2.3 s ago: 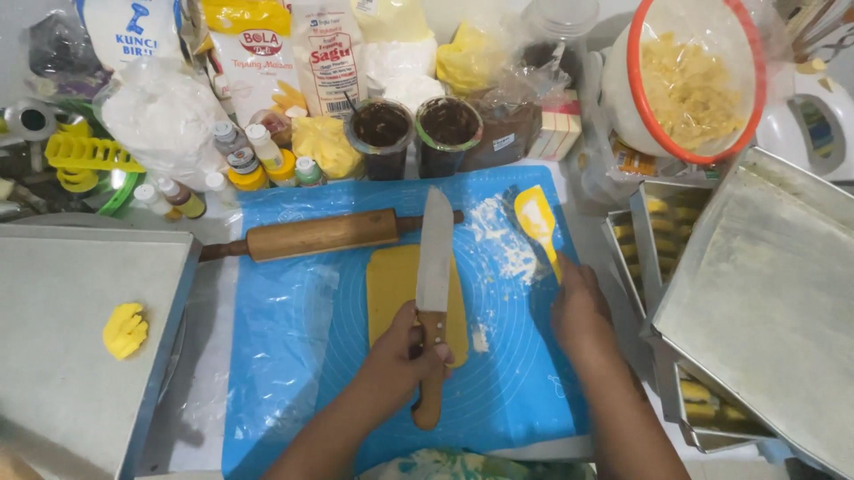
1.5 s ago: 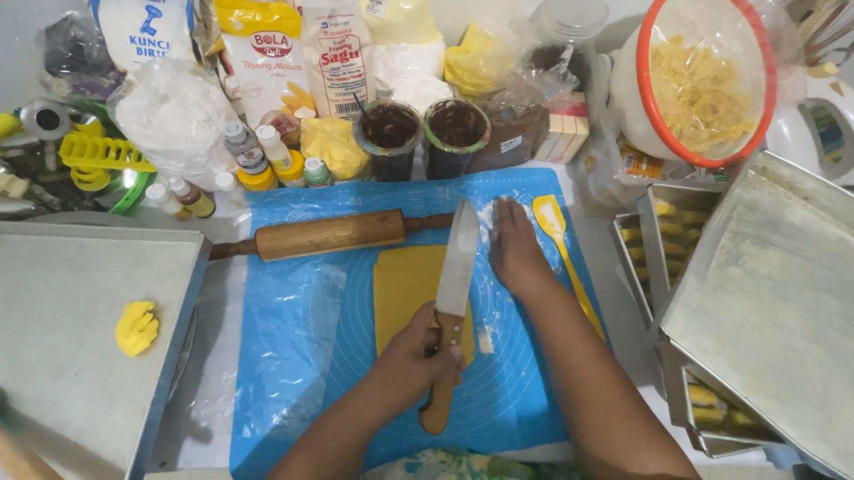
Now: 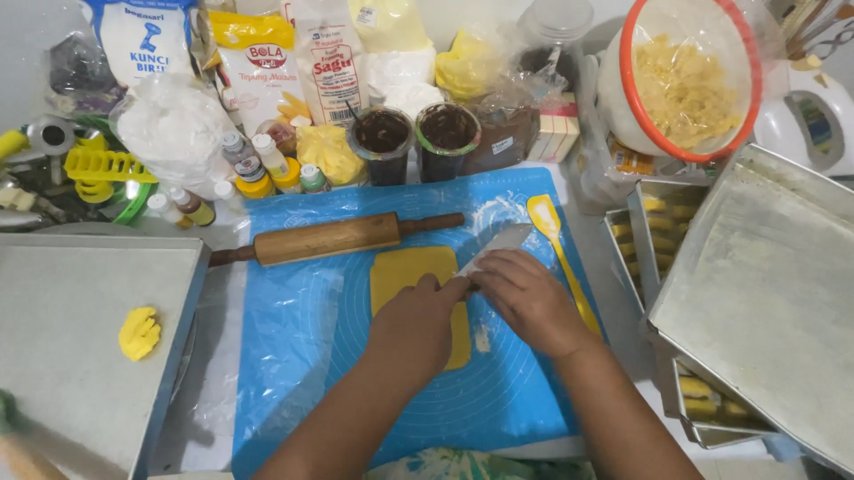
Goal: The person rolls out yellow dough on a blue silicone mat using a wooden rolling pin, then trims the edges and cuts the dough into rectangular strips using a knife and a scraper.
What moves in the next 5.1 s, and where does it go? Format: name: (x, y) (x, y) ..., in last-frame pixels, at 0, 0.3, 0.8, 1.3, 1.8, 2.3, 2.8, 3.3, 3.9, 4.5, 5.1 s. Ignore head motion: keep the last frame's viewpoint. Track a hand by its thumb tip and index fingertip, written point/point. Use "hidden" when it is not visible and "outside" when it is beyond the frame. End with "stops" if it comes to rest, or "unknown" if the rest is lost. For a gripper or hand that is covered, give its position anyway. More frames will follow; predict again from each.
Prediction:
knife with wooden handle: (463, 279) (456, 289) (426, 273) (476, 285) (536, 271) (526, 273) (517, 271) (486, 247) (507, 251) (482, 299) (480, 285)
wooden rolling pin: (327, 239) (327, 239) (327, 239) (327, 239) (327, 239) (325, 211) (327, 220) (330, 228) stops
left hand: (439, 319)/(459, 296) (423, 322)/(448, 300) (400, 318)/(414, 280) (480, 317)/(474, 300) (377, 269)/(380, 263) (346, 239)/(343, 220) (329, 243)/(335, 228) (346, 246)/(355, 230) (350, 261)/(363, 243) (347, 294)/(361, 277) (357, 279)/(361, 281)
right hand: (479, 290)/(471, 278) (491, 282)/(486, 273) (548, 249)/(533, 233) (519, 252)/(513, 245) (536, 253)/(526, 254) (523, 261)/(511, 267) (512, 262)/(509, 275) (477, 248)/(479, 246) (503, 250)/(500, 244) (480, 301)/(470, 300) (476, 288)/(468, 285)

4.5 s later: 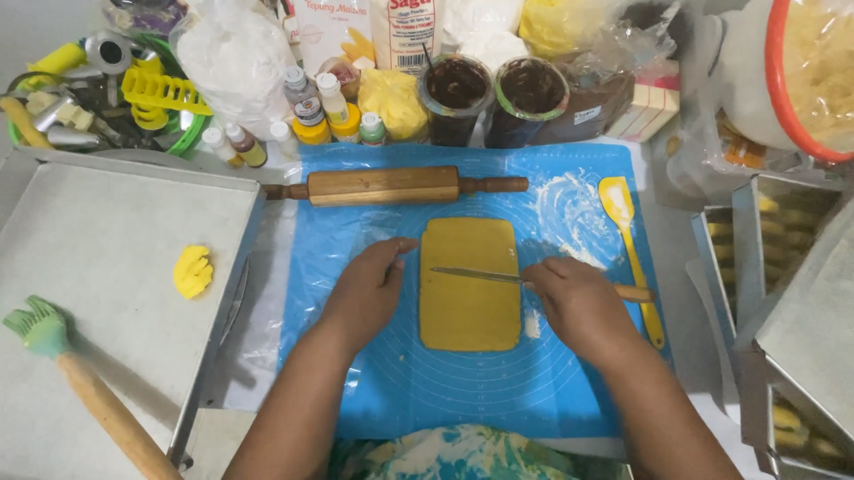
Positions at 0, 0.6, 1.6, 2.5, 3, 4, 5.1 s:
knife with wooden handle: (538, 281) (537, 266) (529, 219) (542, 321) (572, 310) stops
left hand: (399, 259)/(413, 242) (410, 244)/(412, 246) (440, 212)/(442, 203) (427, 317)/(426, 283) (490, 396)/(484, 324) (538, 399)/(529, 323) (463, 380)/(442, 316)
right hand: (536, 283)/(524, 281) (533, 269)/(524, 264) (529, 223)/(516, 221) (541, 325)/(530, 315) (575, 313)/(573, 305) stops

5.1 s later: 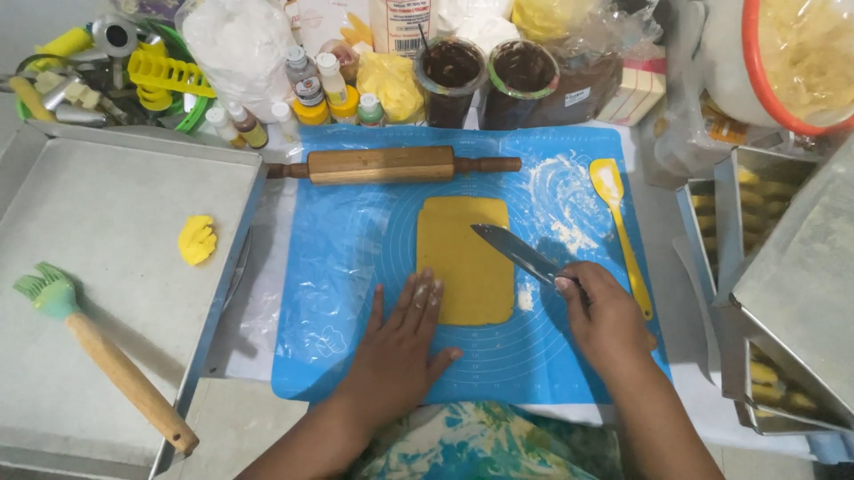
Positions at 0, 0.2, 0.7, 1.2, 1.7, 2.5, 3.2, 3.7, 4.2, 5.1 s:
knife with wooden handle: (562, 281) (566, 280) (561, 279) (565, 272) (564, 281) (519, 312) stops
left hand: (459, 349)/(439, 285) (435, 327)/(402, 265) (440, 336)/(428, 278) (434, 319)/(435, 277) (445, 301)/(464, 260) (421, 308)/(423, 304) stops
right hand: (564, 282)/(560, 277) (570, 280)/(566, 277) (562, 279)/(558, 279) (568, 279)/(565, 280) (561, 292)/(562, 279) (520, 313)/(507, 306) (518, 311)/(507, 307) (519, 312)/(509, 308) (526, 316)/(521, 303) (529, 315)/(522, 312)

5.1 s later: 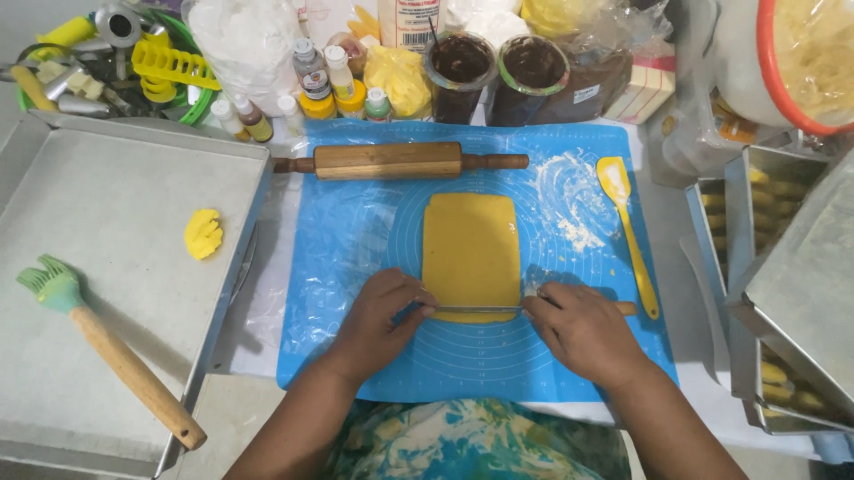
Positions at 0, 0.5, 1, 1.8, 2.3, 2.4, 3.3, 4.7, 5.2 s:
knife with wooden handle: (524, 309) (525, 310) (526, 310) (526, 316) (523, 317) (524, 318) (526, 353) (582, 308) (596, 306)
thin sliver of yellow dough: hidden hidden hidden (469, 322) (469, 322) (469, 322) (467, 348) (502, 221) (547, 193)
left hand: (433, 306)/(435, 304) (433, 306)/(435, 304) (434, 305)/(436, 305) (437, 312)/(437, 312) (436, 315)/(436, 316) (436, 315)/(434, 315) (389, 339)/(417, 292) (505, 193)/(507, 197) (544, 134)/(530, 137)
right hand: (536, 313)/(529, 310) (536, 312)/(528, 310) (533, 310)/(526, 310) (534, 319)/(529, 321) (534, 320)/(527, 318) (535, 320)/(526, 319) (535, 354)/(525, 350) (590, 311)/(582, 326) (604, 311)/(596, 321)

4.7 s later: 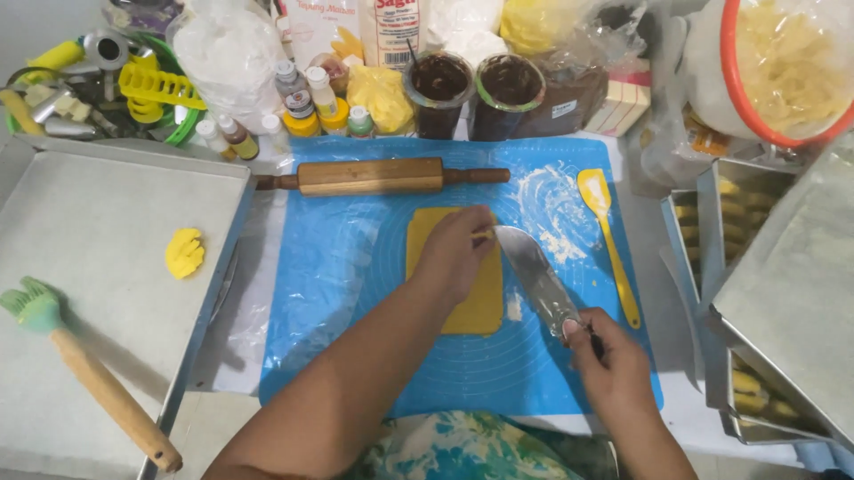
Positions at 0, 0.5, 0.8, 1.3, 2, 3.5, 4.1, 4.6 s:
knife with wooden handle: (563, 320) (577, 317) (562, 313) (509, 354) (512, 345) (511, 323) stops
thin sliver of yellow dough: (483, 235) (528, 206) stops
left hand: (485, 208)/(488, 211) (519, 151)/(510, 152) (429, 242)/(445, 222) (395, 395)/(415, 386) (409, 399)/(417, 392) (407, 319)/(412, 318) stops
right hand: (571, 323)/(564, 338) (585, 322)/(578, 333) (566, 317)/(559, 327) (504, 358)/(507, 355) (511, 347)/(510, 344) (515, 322)/(512, 323) stops

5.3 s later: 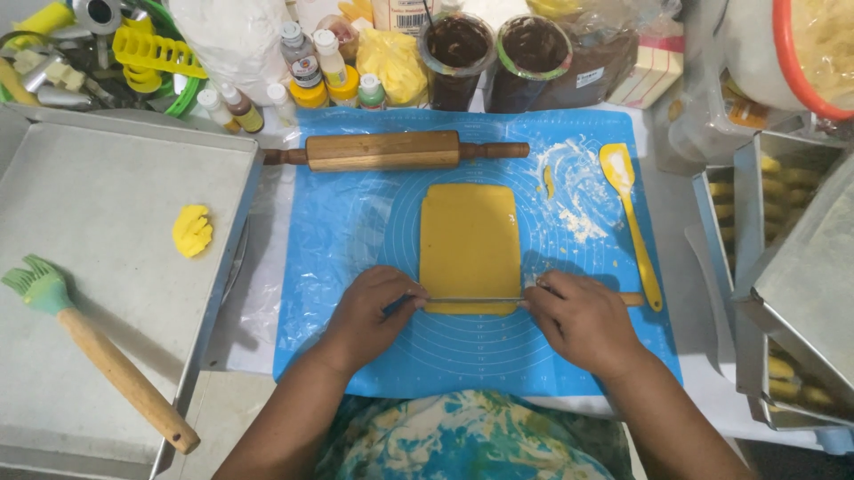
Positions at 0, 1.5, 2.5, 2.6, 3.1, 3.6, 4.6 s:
knife with wooden handle: (528, 300) (536, 299) (532, 302) (534, 303) (531, 303) (532, 303) (550, 305)
left hand: (424, 297)/(427, 296) (426, 301)/(432, 301) (435, 300)/(438, 303) (434, 301)/(437, 303) (430, 299)/(430, 300) (427, 299)/(429, 302) (404, 299)/(422, 284)
right hand: (534, 300)/(529, 301) (538, 314)/(545, 307) (542, 314)/(543, 298) (541, 314)/(542, 299) (547, 307)/(536, 299) (540, 307)/(539, 302) (561, 324)/(557, 311)

